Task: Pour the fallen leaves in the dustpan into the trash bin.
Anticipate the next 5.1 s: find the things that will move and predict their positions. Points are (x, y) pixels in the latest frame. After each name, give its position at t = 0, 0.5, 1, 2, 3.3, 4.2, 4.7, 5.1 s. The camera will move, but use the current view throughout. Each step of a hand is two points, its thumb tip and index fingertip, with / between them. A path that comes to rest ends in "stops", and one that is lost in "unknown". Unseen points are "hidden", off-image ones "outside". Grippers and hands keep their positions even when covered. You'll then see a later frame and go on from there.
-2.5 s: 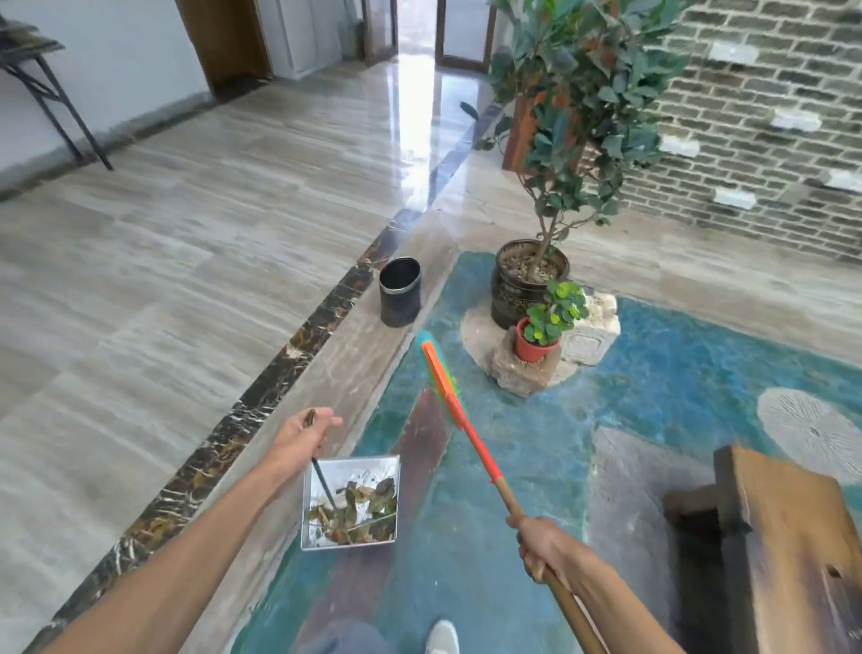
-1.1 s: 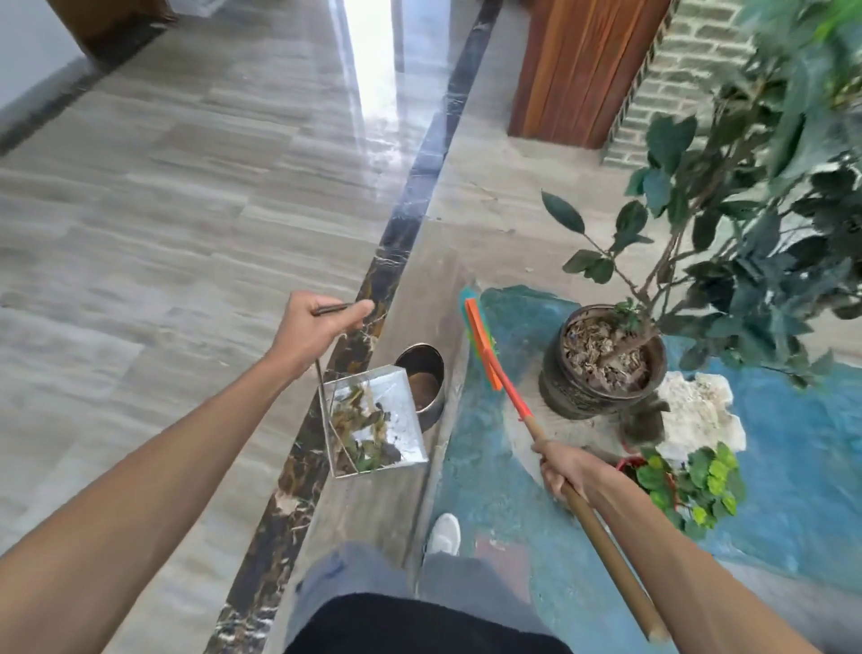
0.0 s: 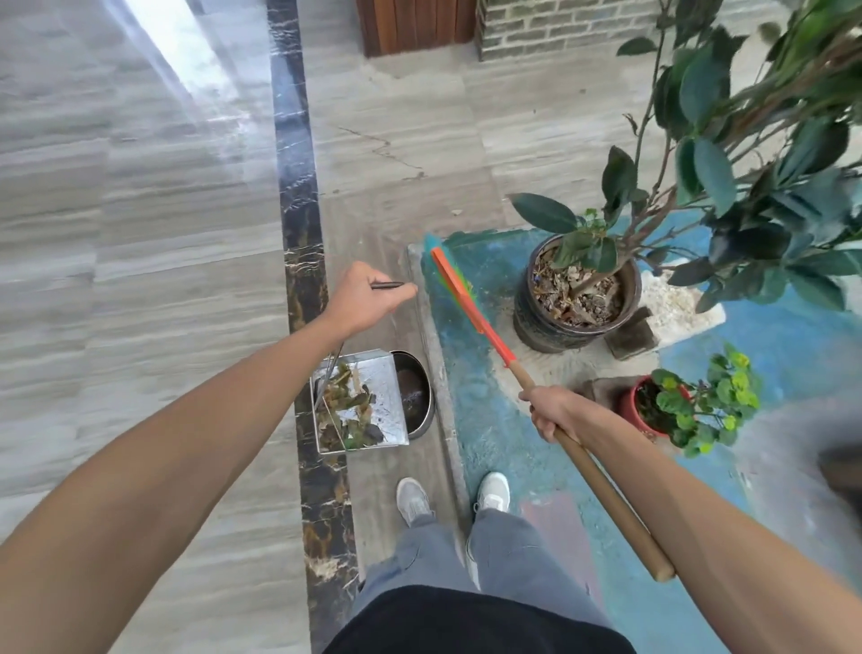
orange broom with wooden handle: (510, 361) (535, 353) (538, 364) (564, 381) (575, 414) (556, 631) (501, 617) (452, 587)
long-handled metal dustpan: (360, 401) (391, 398) (406, 390) (426, 379) (435, 419) outside (339, 628) (340, 621)
pile of fallen leaves: (349, 407) (382, 406) (402, 396) (437, 374) (405, 395) stops
left hand: (412, 290)/(388, 315) (476, 297)/(453, 316) (486, 287)/(469, 303) (516, 266)/(498, 280) (493, 288)/(475, 308) (258, 556)/(243, 598) (292, 599)/(272, 641) (307, 615)/(297, 651)
right hand: (525, 396)/(530, 411) (549, 394)/(558, 407) (557, 405)/(561, 418) (575, 423)/(581, 443) (587, 453)/(595, 478) outside outside (501, 626)/(503, 620)

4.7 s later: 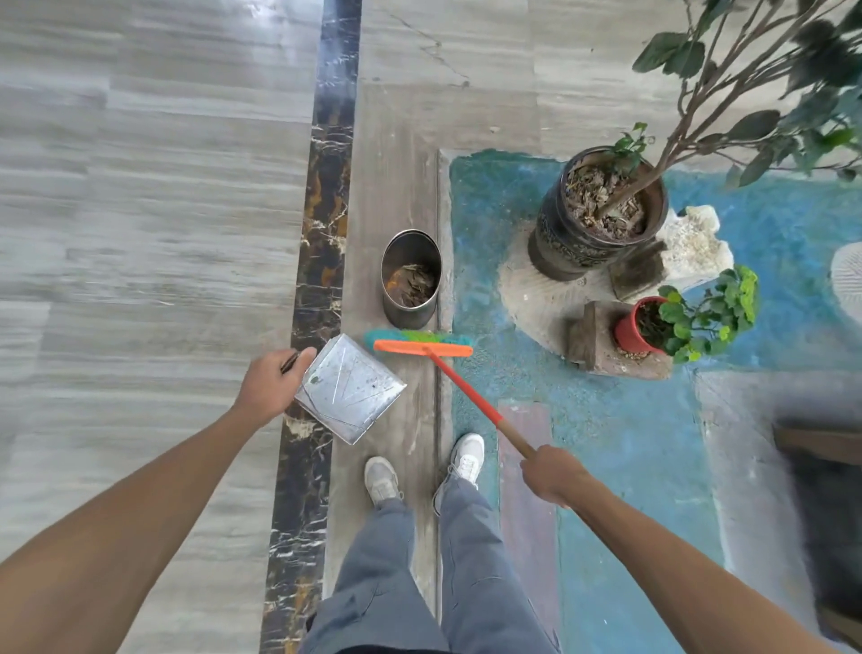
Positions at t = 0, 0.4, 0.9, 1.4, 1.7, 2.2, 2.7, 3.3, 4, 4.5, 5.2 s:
orange broom with wooden handle: (497, 419) (455, 390) (440, 390) (436, 396) (430, 416) (435, 326) (451, 233) (561, 186) (590, 198) (600, 213) (597, 204)
long-handled metal dustpan: (349, 388) (344, 397) (354, 388) (352, 388) (345, 392) (310, 370) (294, 263) (422, 182) (476, 175) (485, 170) (488, 165)
single dark leaf: hidden hidden hidden (379, 376) (351, 408) (337, 375) (328, 288) (341, 264) (386, 274) hidden hidden
left hand: (310, 350)/(284, 381) (314, 385)/(301, 408) (323, 371)/(317, 391) (318, 372)/(311, 396) (311, 376)/(297, 404) (250, 286)/(254, 305) (264, 86)/(250, 145) (549, 51)/(517, 86) (607, 75)/(569, 95) (607, 77)/(588, 92) (607, 38)/(584, 42)
right hand: (537, 456)/(535, 458) (497, 422)/(496, 426) (465, 425)/(472, 438) (461, 431)/(472, 448) (463, 451)/(477, 474) (471, 369)/(494, 389) (474, 274)/(494, 297) (573, 228)/(590, 242) (589, 258)/(599, 262) (593, 270)/(602, 278) (592, 263)/(603, 267)

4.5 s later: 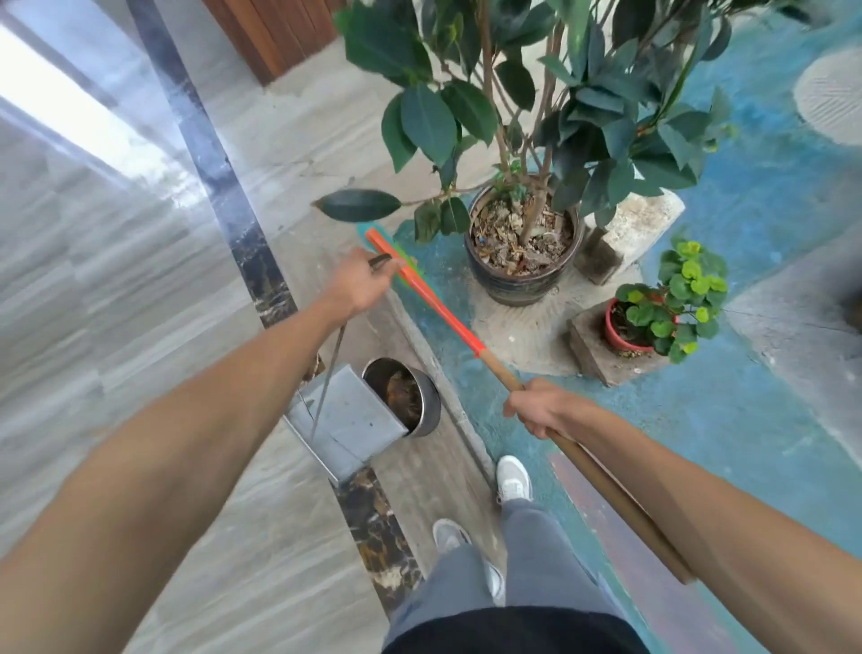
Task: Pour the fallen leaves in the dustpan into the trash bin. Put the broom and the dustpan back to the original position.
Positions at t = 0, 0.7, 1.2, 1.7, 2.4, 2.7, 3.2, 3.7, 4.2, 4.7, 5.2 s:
orange broom with wooden handle: (481, 351) (472, 347) (485, 349) (483, 358) (610, 475) (746, 600) outside outside outside hidden hidden
long-handled metal dustpan: (343, 422) (340, 426) (351, 434) (342, 450) (506, 589) outside outside outside outside hidden hidden
left hand: (401, 260)/(393, 285) (375, 241)/(354, 268) (391, 259)/(369, 285) (341, 284)/(320, 324) (427, 447)/(409, 493) (646, 541)/(598, 591) outside outside outside unknown
right hand: (505, 411)/(518, 415) (500, 407)/(511, 407) (517, 409)/(525, 408) (510, 399)/(520, 399) (619, 491)/(641, 505) (773, 629)/(782, 633) outside outside outside unknown

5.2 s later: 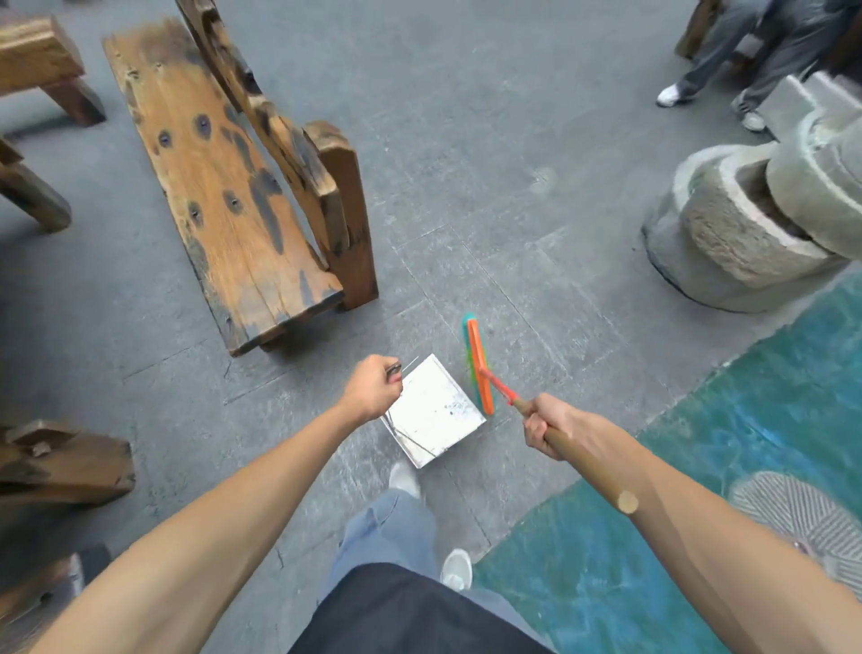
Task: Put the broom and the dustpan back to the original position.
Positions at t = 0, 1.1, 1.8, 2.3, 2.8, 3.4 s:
orange broom with wooden handle: (513, 399) (448, 86) (359, 73) (313, 67) (287, 92) (287, 96)
long-handled metal dustpan: (431, 410) (399, 69) (311, 65) (308, 96) (308, 112) (308, 119)
left hand: (385, 385)/(384, 382) (366, 75)/(368, 61) (300, 82)/(301, 71) (294, 102)/(302, 106) (296, 110)/(299, 113) (301, 122)/(298, 120)
right hand: (523, 420)/(529, 419) (457, 100)/(458, 90) (357, 71)/(352, 73) (307, 68)/(302, 69) (275, 93)/(279, 101) (278, 93)/(274, 96)

